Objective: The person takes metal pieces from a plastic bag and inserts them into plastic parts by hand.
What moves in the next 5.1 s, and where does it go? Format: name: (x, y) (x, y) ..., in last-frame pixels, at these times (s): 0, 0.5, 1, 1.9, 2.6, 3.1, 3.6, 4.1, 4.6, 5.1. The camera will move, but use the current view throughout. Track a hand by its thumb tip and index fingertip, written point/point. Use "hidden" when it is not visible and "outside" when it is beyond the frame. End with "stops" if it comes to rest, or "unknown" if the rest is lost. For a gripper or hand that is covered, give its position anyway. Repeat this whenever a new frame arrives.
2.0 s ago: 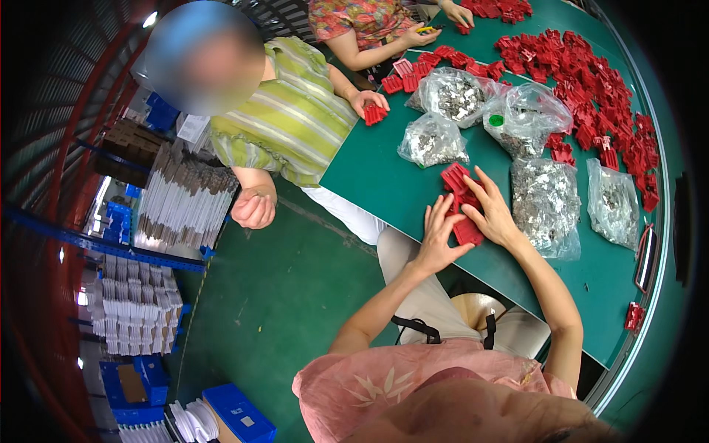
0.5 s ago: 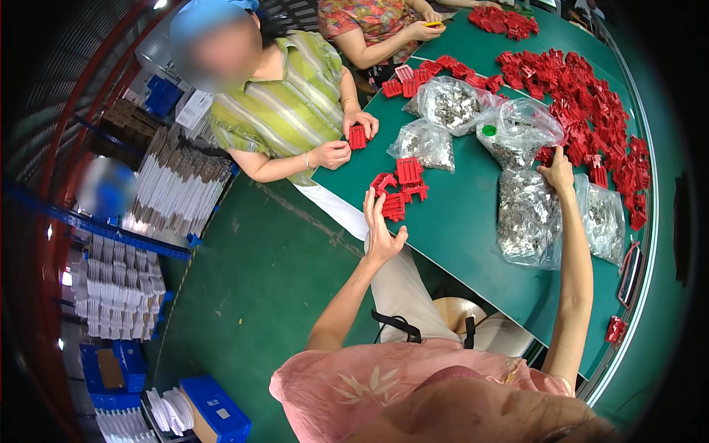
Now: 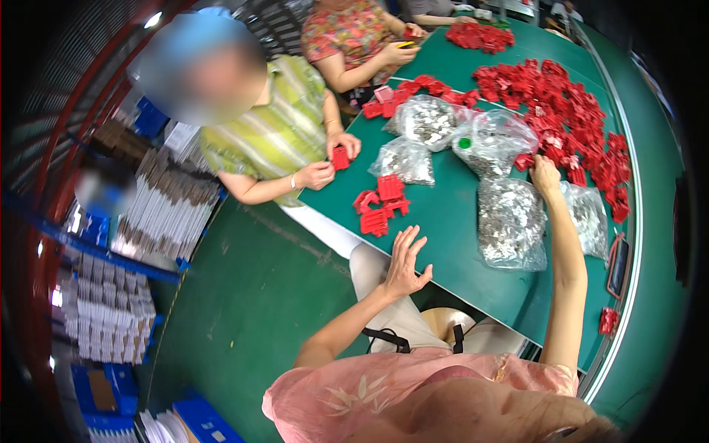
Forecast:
red slotted plastic part: hidden hidden (553, 167) (532, 261) (498, 301) (494, 282) (499, 280) (499, 283) stops
small metal piece: hidden hidden hidden hidden hidden hidden (534, 292) (533, 287) (507, 276) (503, 268)
left hand: (430, 265)/(423, 237) (449, 265)/(451, 239) (447, 262)/(450, 239) (452, 238)/(448, 207) (479, 308)/(508, 290) (480, 294)/(491, 268) (485, 298)/(493, 268) (487, 301)/(493, 271) (492, 304)/(496, 277) (489, 305)/(494, 278)
right hand: (532, 169)/(537, 156) (521, 169)/(530, 158) (545, 147)/(545, 154) (524, 227)/(504, 228) (483, 281)/(474, 289) (542, 234)/(546, 233) (535, 300)/(539, 301) (533, 293)/(536, 288) (507, 285)/(512, 276) (504, 273)/(504, 264)

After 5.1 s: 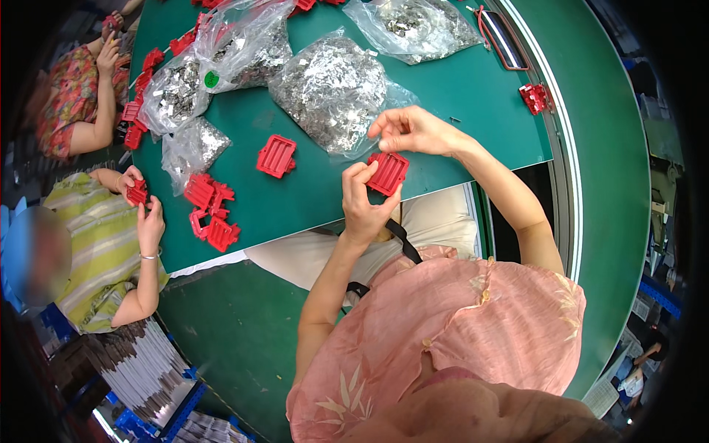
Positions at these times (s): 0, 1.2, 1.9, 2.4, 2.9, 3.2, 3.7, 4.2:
red slotted plastic part: (276, 156) (276, 156) (276, 156) (276, 156) (324, 167) (316, 186) (379, 177) (392, 164)
red slotted plastic part: (387, 173) (386, 172) (280, 199) (245, 200) stops
small metal piece: (374, 142) (397, 162) hidden hidden hidden hidden hidden hidden
small metal piece: hidden hidden hidden hidden hidden (359, 118) (382, 124) (409, 151)
left hand: (396, 186)/(375, 163) (399, 186)/(378, 163) (297, 204)/(265, 196) (301, 161)/(258, 147) (319, 186)/(312, 140) (326, 201)/(304, 156) (383, 193)/(364, 164) (402, 180)/(378, 155)
right hand: (380, 147)/(372, 138) (403, 168)/(402, 153) (361, 171)/(337, 140) outside (374, 124)/(370, 114) (366, 122)/(367, 119) (390, 129)/(383, 123) (413, 157)/(408, 143)

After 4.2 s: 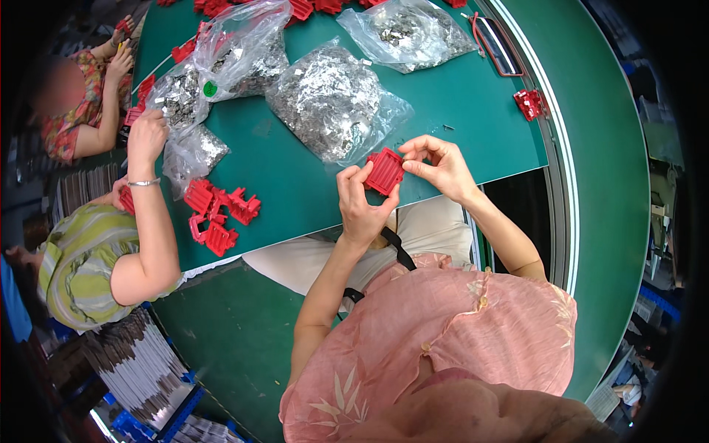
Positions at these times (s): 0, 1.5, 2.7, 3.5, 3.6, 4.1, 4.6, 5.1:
red slotted plastic part: (383, 172) (382, 175) (385, 173) (370, 182) (343, 182) (263, 178) stops
small metal piece: hidden (370, 79) (391, 156) (378, 164) hidden hidden hidden hidden
left hand: (395, 187)/(370, 163) (388, 190)/(368, 164) (395, 187)/(372, 164) (377, 194)/(354, 175) (351, 191)/(326, 177) (319, 180)/(296, 162) (358, 157)/(352, 144) (358, 157)/(355, 147)
right hand: (405, 165)/(400, 151) (371, 78)/(373, 74) (401, 161)/(395, 147) (385, 161)/(382, 153) (404, 135)/(401, 124) (449, 130)/(453, 125) (265, 140)/(256, 138) outside

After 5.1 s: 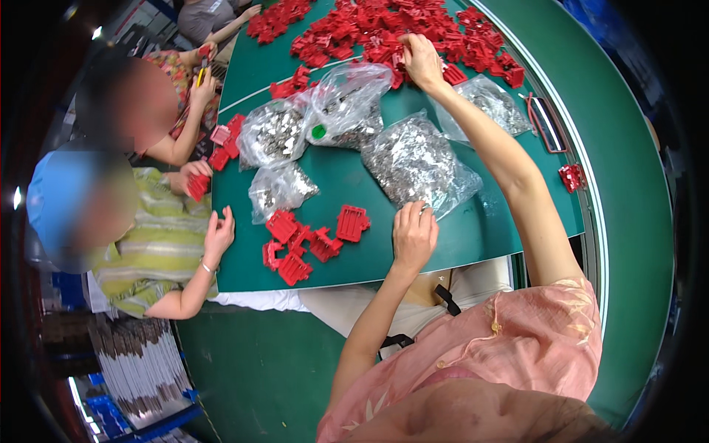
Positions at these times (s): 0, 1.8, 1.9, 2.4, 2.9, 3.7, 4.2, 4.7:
red slotted plastic part: (401, 55) hidden (444, 238) (450, 231) stops
small metal piece: hidden (433, 191) (446, 190) (470, 214) (463, 226) hidden hidden hidden
right hand: (392, 56)/(391, 47) (439, 196)/(440, 192) (451, 195)/(451, 190) (475, 217)/(473, 210) (469, 231)/(466, 216) (462, 176)/(457, 170) (446, 117)/(447, 109) (467, 99)/(465, 102)

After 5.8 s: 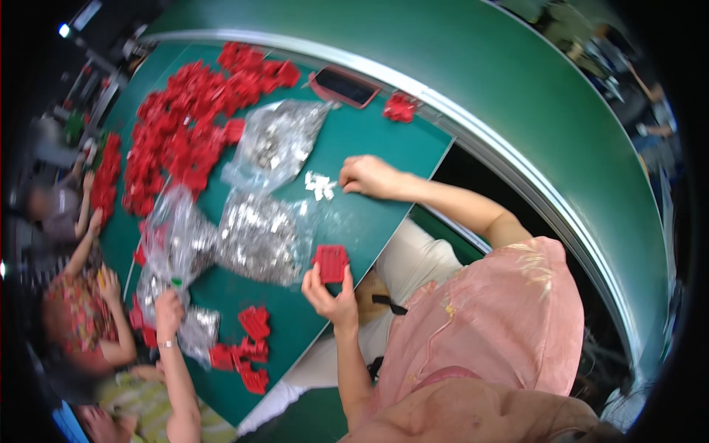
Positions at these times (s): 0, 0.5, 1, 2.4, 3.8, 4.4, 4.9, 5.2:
red slotted plastic part: (330, 264) (319, 264) (323, 262) (331, 261) (226, 337) stops
red slotted plastic part: (235, 130) (235, 130) (235, 130) (235, 130) (235, 130) (230, 135) (262, 179) (330, 273)
left hand: (342, 268)/(315, 265) (336, 269)/(311, 266) (336, 269)/(312, 264) (346, 265)/(315, 263) (268, 324)/(246, 331) (279, 321)/(253, 329) (303, 307)/(273, 309) (352, 278)/(307, 275)
right hand: (343, 193)/(344, 185) (344, 193)/(345, 189) (342, 197)/(341, 188) (330, 247)/(318, 234) (263, 119)/(259, 114) (235, 141)/(230, 125) (276, 188)/(261, 166) (338, 283)/(330, 272)

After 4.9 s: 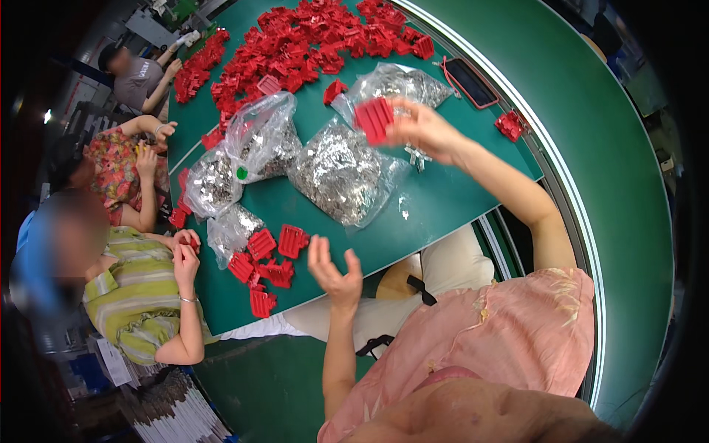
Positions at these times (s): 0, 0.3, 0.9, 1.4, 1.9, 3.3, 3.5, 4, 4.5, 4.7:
red slotted plastic part: (374, 120) (390, 233) (378, 232) (385, 224) (389, 224) (389, 224) (391, 221) (390, 224) (389, 229) (349, 243)
small metal piece: hidden hidden hidden hidden hidden hidden (435, 158) (394, 208) (388, 211) hidden
left hand: (350, 251)/(324, 238) (407, 248)/(373, 223) (387, 247)/(358, 225) (397, 238)/(368, 215) (399, 237)/(377, 213) (399, 237)/(378, 215) (399, 237)/(379, 213) (399, 238)/(380, 216) (394, 242)/(376, 220) (356, 254)/(333, 239)
right hand: (387, 133)/(379, 108) (395, 245)/(390, 232) (407, 212)/(408, 207) (405, 208)/(401, 204) (403, 218)/(403, 210) (454, 153)/(452, 150) (444, 162)/(437, 157) (401, 210)/(394, 198) (392, 217)/(387, 211) (374, 150)/(368, 144)

